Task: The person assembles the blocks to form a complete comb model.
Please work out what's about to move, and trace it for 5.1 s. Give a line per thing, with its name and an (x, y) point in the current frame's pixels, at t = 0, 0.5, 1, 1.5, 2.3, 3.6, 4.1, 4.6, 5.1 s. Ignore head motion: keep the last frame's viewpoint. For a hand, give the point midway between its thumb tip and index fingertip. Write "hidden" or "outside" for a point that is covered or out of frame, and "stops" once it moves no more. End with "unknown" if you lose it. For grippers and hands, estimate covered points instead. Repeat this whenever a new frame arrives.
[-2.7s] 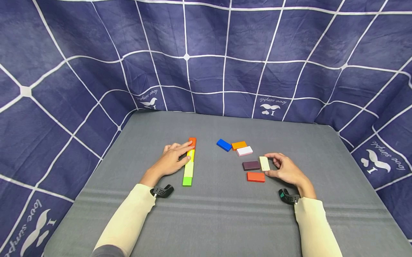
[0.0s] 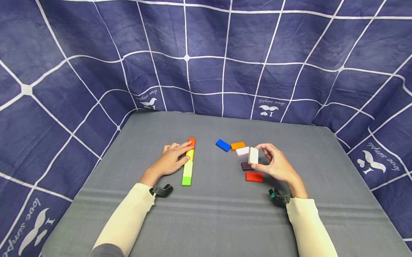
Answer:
cream white block: (254, 156) (242, 158) (224, 160) (207, 165) (192, 179) (184, 193) stops
right hand: (253, 159) (242, 161) (222, 164) (204, 169) (189, 184) (181, 198) stops

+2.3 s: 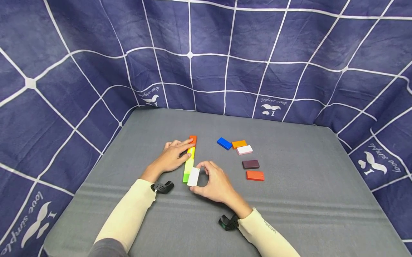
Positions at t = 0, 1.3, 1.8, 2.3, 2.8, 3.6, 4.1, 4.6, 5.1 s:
cream white block: (193, 177) (185, 190) stops
right hand: (190, 182) (183, 195) (183, 195) (182, 196) (182, 196) (183, 195) (199, 181) (218, 174) (240, 172)

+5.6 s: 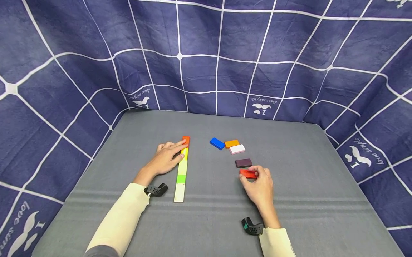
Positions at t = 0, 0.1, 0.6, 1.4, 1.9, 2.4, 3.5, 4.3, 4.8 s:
red block: (248, 173) (248, 173) (248, 173) (248, 173) (248, 173) (246, 167) (220, 166) (193, 184) (181, 200)
right hand: (244, 175) (244, 176) (243, 178) (245, 177) (246, 177) (244, 173) (217, 174) (190, 194) (178, 210)

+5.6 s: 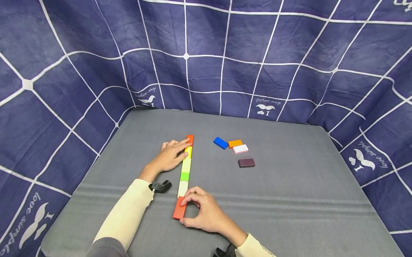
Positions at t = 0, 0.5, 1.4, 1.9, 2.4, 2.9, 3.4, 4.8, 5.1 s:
right hand: (176, 217) (176, 220) (176, 221) (175, 216) (181, 202) (196, 173) (208, 147) (221, 132) (223, 135)

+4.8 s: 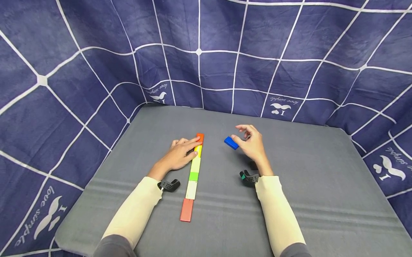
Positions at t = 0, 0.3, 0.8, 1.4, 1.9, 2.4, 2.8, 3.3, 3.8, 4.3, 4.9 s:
blue block: (231, 143) (231, 143) (231, 143) (232, 143) (232, 143) (231, 142) (232, 142) (233, 139) (231, 136) (228, 135) (222, 133)
right hand: (232, 132) (234, 135) (234, 141) (232, 144) (232, 145) (232, 146) (232, 145) (233, 143) (231, 139) (229, 137) (222, 134)

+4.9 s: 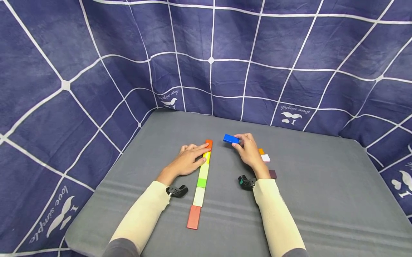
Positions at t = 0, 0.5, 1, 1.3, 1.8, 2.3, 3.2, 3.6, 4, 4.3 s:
blue block: (232, 139) (225, 139) (221, 142) stops
right hand: (232, 141) (225, 141) (221, 143) (220, 144) (220, 145) (220, 144) (226, 131) (237, 132) (252, 140) (259, 146)

